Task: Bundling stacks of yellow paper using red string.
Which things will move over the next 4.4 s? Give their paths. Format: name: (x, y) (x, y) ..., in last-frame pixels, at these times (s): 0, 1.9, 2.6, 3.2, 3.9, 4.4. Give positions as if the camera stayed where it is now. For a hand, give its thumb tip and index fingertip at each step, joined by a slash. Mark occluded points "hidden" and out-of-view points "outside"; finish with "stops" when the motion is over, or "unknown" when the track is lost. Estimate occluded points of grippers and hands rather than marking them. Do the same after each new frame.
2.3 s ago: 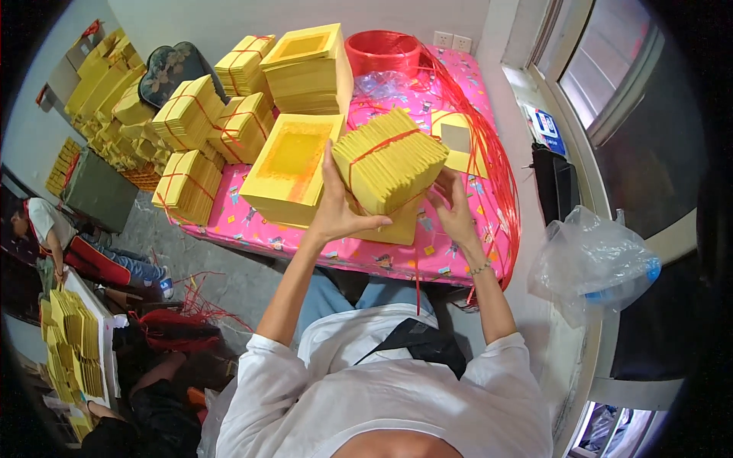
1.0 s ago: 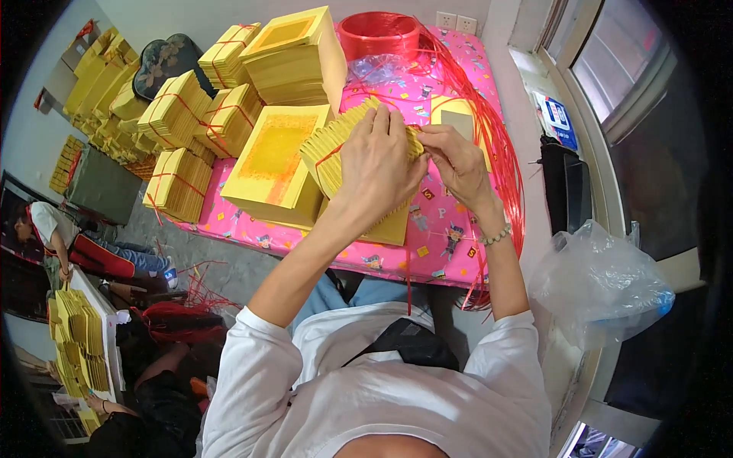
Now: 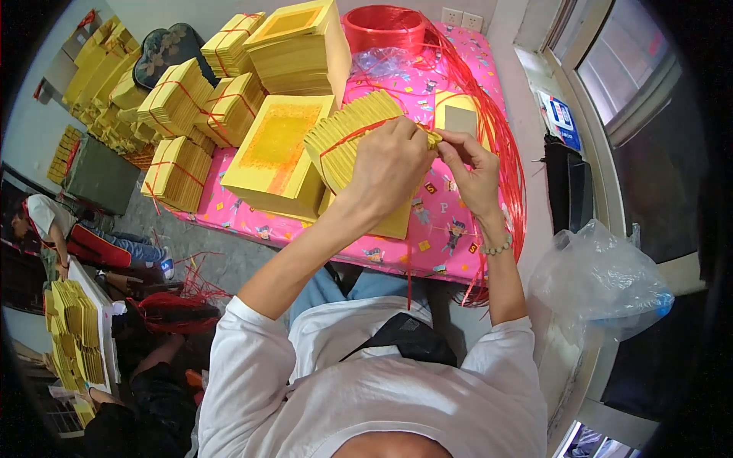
yellow paper bundle tied with red string: (357, 143) (390, 138) (160, 170) (170, 145) (213, 82) (198, 94)
left hand: (431, 156)/(418, 143) (379, 190)/(303, 119) (141, 229)/(165, 180) (153, 188)/(165, 162) (187, 103)/(195, 111) (184, 112)/(199, 114)
right hand: (442, 146)/(438, 133) (426, 176)/(431, 148) (218, 152)/(182, 141) (234, 168)/(202, 150) (373, 195)/(365, 170) (376, 218)/(376, 196)

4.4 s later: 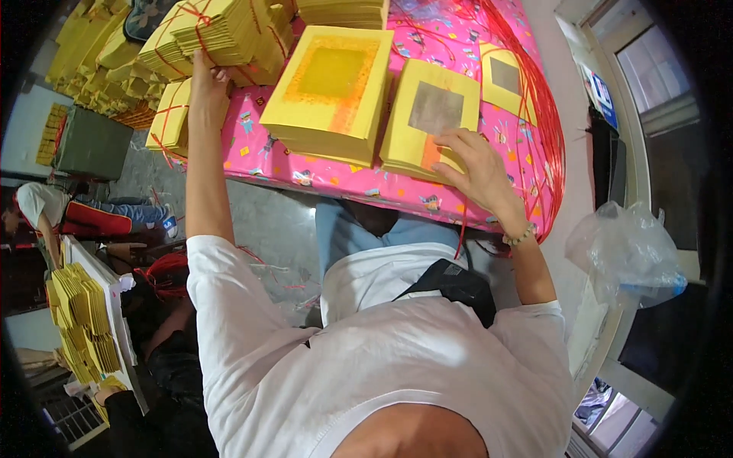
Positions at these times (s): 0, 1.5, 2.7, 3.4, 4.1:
thin batch of yellow foil-printed sheets: (433, 114) (451, 100) (449, 101) (462, 121) (460, 117)
left hand: (201, 46)/(217, 49) (421, 129)/(437, 119) (399, 119)/(401, 108) (450, 117)/(441, 95) (444, 115)/(443, 106)
right hand: (442, 166)/(445, 142) (481, 147)/(493, 120) (524, 85)/(500, 73) (488, 105)/(462, 98) (466, 129)/(475, 102)

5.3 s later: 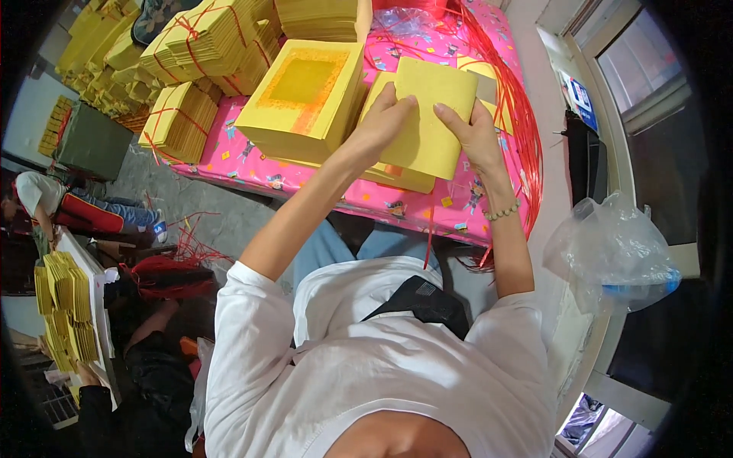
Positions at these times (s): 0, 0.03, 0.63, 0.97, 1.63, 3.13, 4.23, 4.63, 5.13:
thin batch of yellow foil-printed sheets: (426, 117) (427, 116) (431, 125) (429, 133) (417, 150) (442, 169) (478, 177) (490, 168) (490, 168)
thin batch of yellow foil-printed sheets: (378, 97) (378, 97) (378, 97) (378, 97) (378, 97) (378, 97) (378, 97) (378, 97) (399, 124)
left hand: (416, 98)/(416, 91) (416, 99)/(415, 92) (414, 118)/(410, 98) (411, 128)/(410, 107) (408, 131)/(408, 111) (433, 150)/(434, 133) (403, 167)/(403, 141) (389, 177)/(395, 157) (388, 173)/(389, 160)
right hand: (438, 106)/(439, 92) (437, 106)/(439, 92) (437, 128)/(450, 99) (457, 119)/(451, 108) (462, 129)/(448, 128) (479, 155)/(469, 151) (496, 179)/(508, 174) (434, 185)/(443, 161) (428, 173)/(433, 171)

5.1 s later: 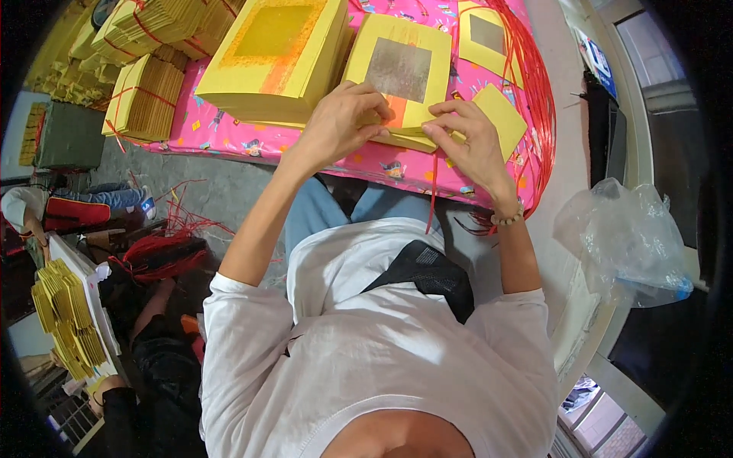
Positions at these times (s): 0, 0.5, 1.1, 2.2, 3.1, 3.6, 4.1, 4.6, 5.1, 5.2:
thin batch of yellow foil-printed sheets: (397, 74) (398, 72) (403, 65) (450, 106) (449, 83) (456, 76) (445, 91) (463, 104) (482, 130) (478, 134)
left hand: (383, 130)/(384, 115) (384, 120)/(380, 113) (387, 120)/(395, 105) (419, 93)/(420, 67) (427, 74)/(429, 60) (427, 69)/(427, 44) (433, 68)/(432, 61) (441, 86)/(438, 54) (447, 108)/(446, 75) (443, 108)/(443, 76)
right hand: (430, 129)/(436, 127) (432, 127)/(436, 123) (435, 119)/(435, 115) (448, 118)/(460, 77) (458, 86)/(470, 53) (456, 88)/(471, 54) (461, 84)/(453, 67) (463, 110)/(469, 77) (490, 121)/(483, 99) (490, 119)/(477, 104)

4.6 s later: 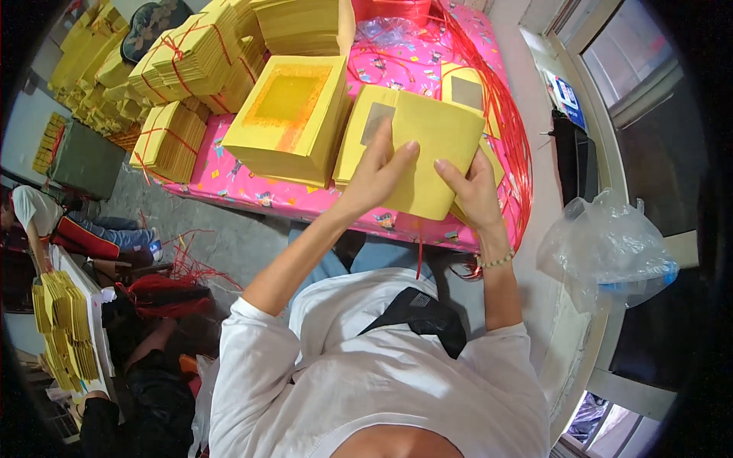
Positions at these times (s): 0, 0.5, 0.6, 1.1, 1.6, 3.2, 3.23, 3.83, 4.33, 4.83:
thin batch of yellow foil-printed sheets: (431, 155) (448, 172) (446, 176) (441, 188) (443, 198) (473, 183) stops
left hand: (418, 143)/(416, 117) (422, 161)/(421, 134) (419, 161)/(419, 135) (411, 166)/(411, 143) (407, 172)/(408, 150) (467, 165)/(454, 155) (466, 166)/(454, 156) stops
right hand: (438, 162)/(443, 134) (459, 168)/(454, 151) (459, 166)/(449, 156) (460, 172)/(447, 170) (435, 204)/(424, 198) (483, 178)/(491, 182) (483, 178)/(491, 182) (478, 180)/(495, 178) (479, 180)/(497, 168) (475, 175)/(488, 163)

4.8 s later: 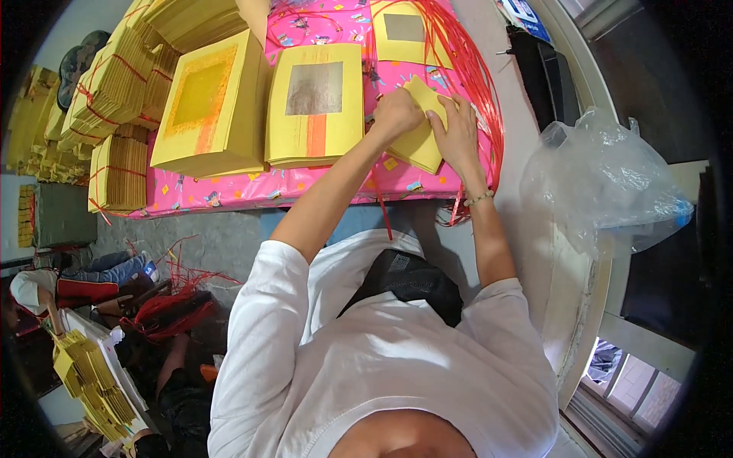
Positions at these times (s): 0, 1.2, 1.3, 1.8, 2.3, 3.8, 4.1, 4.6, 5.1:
thin batch of yellow foil-printed sheets: (421, 126) (404, 126) (401, 116) stops
thin batch of yellow foil-printed sheets: (315, 98) (315, 98) (315, 98) (310, 98) (309, 94) (307, 85) (329, 76) (344, 117) (337, 132)
left hand: (418, 112)/(402, 103) (339, 161)/(337, 118) (323, 164)/(322, 121) (310, 158)/(311, 135) (312, 154)/(310, 135) (304, 131)/(307, 117) (287, 124)/(289, 104) (305, 130)/(268, 94) (320, 124)/(326, 108)
right hand: (431, 113)/(443, 98) (412, 112)/(420, 87) (385, 135)/(388, 105) (352, 147)/(358, 140) (354, 134)/(360, 131) (343, 119)/(353, 97) (348, 117)/(375, 59) (342, 158)/(341, 108) (349, 134)/(351, 104)

